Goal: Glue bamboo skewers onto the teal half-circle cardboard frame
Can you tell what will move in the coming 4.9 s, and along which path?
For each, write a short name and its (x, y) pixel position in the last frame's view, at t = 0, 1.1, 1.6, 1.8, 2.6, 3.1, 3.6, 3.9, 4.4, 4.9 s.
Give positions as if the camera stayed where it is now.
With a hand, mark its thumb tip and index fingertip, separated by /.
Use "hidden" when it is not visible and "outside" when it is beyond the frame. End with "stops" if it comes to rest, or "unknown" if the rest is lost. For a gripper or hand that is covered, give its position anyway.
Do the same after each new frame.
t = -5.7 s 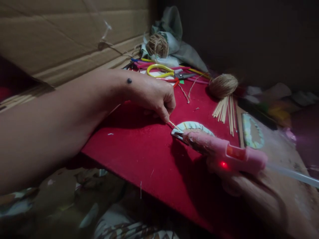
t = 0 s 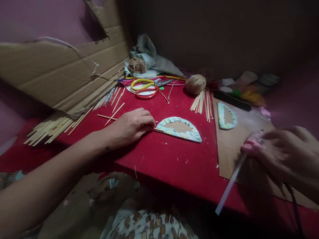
bamboo skewer: (129, 123) (128, 124) (128, 123) (127, 124) (129, 122) (135, 122) stops
left hand: (153, 127)/(152, 131) (152, 127)/(152, 131) (154, 127)/(153, 132) (154, 127)/(154, 133) (154, 128)/(152, 132) (159, 102)/(154, 107) (202, 100)/(194, 103) (195, 103)/(195, 102) (202, 103)/(203, 104) (206, 118)/(201, 118)

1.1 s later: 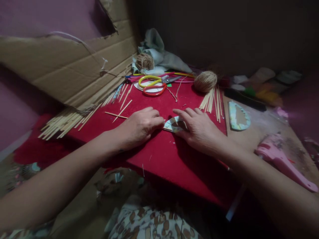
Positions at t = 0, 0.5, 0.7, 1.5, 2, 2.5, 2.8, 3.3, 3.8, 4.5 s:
pink hot glue gun: (280, 158) (280, 158) (280, 158) (280, 158) (280, 158) (280, 158) (280, 158) (280, 158) (280, 158) outside
bamboo skewer: (136, 121) (136, 120) (135, 121) (136, 119) (143, 119) stops
bamboo skewer: hidden hidden hidden hidden hidden hidden hidden (249, 77) (252, 77) (239, 88)
left hand: (160, 125)/(160, 129) (162, 125)/(161, 130) (162, 125)/(161, 131) (162, 126)/(159, 130) (170, 99)/(164, 104) (213, 98)/(204, 101) (204, 101)/(204, 100) (214, 101)/(216, 102) (219, 117)/(213, 117) (211, 122)/(210, 124)
right hand: (177, 129)/(172, 111) (177, 129)/(174, 113) (173, 126)/(177, 114) (172, 126)/(176, 113) (241, 101)/(242, 94) (270, 108)/(263, 102) (264, 109)/(256, 103) (265, 110)/(259, 104) (298, 144)/(304, 132) (300, 167)/(293, 159)

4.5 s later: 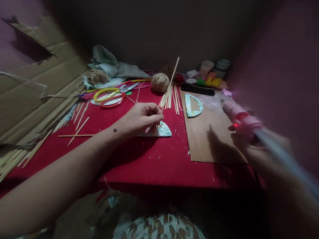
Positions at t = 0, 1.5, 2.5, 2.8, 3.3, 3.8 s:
pink hot glue gun: (242, 121) (197, 131) (199, 133) (198, 133) (199, 133) (201, 134)
bamboo skewer: (170, 85) (170, 95) stops
left hand: (163, 119)/(160, 121) (162, 125)/(161, 128) stops
right hand: (231, 133)/(228, 129) (192, 143)/(180, 134) (192, 145)/(184, 135) (192, 144)/(181, 133) (193, 144)/(182, 133) (194, 145)/(183, 131)

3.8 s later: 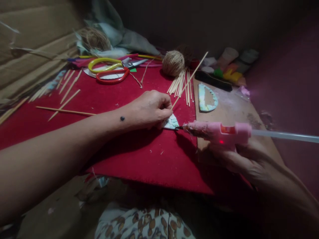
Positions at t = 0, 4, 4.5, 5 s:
bamboo skewer: (189, 81) hidden hidden (262, 41)

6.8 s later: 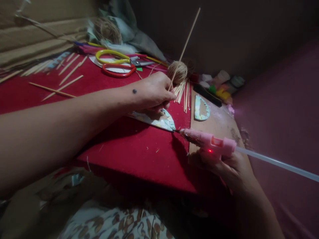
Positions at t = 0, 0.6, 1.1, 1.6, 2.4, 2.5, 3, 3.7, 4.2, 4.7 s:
pink hot glue gun: (210, 143) (209, 141) (209, 142) (210, 142) (216, 140) (216, 141) (231, 132) (235, 145) stops
bamboo skewer: (184, 50) (186, 51) (187, 50) (187, 50) (187, 47) (186, 46) (198, 60) (187, 121) (205, 127) (195, 125)
left hand: (177, 97)/(169, 108) (174, 98)/(170, 106) (173, 99)/(171, 106) (174, 100)/(171, 107) (175, 99)/(173, 106) (174, 98)/(173, 106) (177, 95)/(175, 99) (175, 122)/(173, 123) (157, 129)/(170, 106) (150, 122)/(162, 105)
right hand: (204, 151)/(191, 133) (202, 150)/(190, 132) (201, 151)/(189, 132) (202, 150)/(190, 132) (204, 148)/(193, 129) (205, 151)/(194, 130) (229, 141)/(231, 131) (193, 127)/(185, 116) (191, 124)/(185, 128) (179, 121)/(176, 125)

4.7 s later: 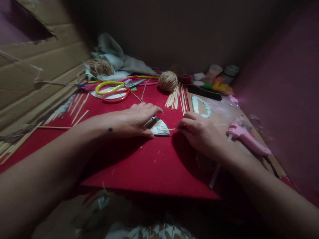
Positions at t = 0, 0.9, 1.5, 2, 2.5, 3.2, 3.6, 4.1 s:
bamboo skewer: (197, 127) (193, 133) stops
left hand: (154, 135)/(161, 116) (154, 135)/(159, 119) (153, 136)/(159, 117) (153, 136)/(159, 118) (152, 137)/(159, 118) (153, 136)/(161, 117) (153, 113)/(158, 105) (160, 126)/(159, 118)
right hand: (180, 127)/(179, 132) (181, 131)/(176, 136) (183, 130)/(177, 137) (178, 132)/(175, 131) (174, 131)/(174, 136) stops

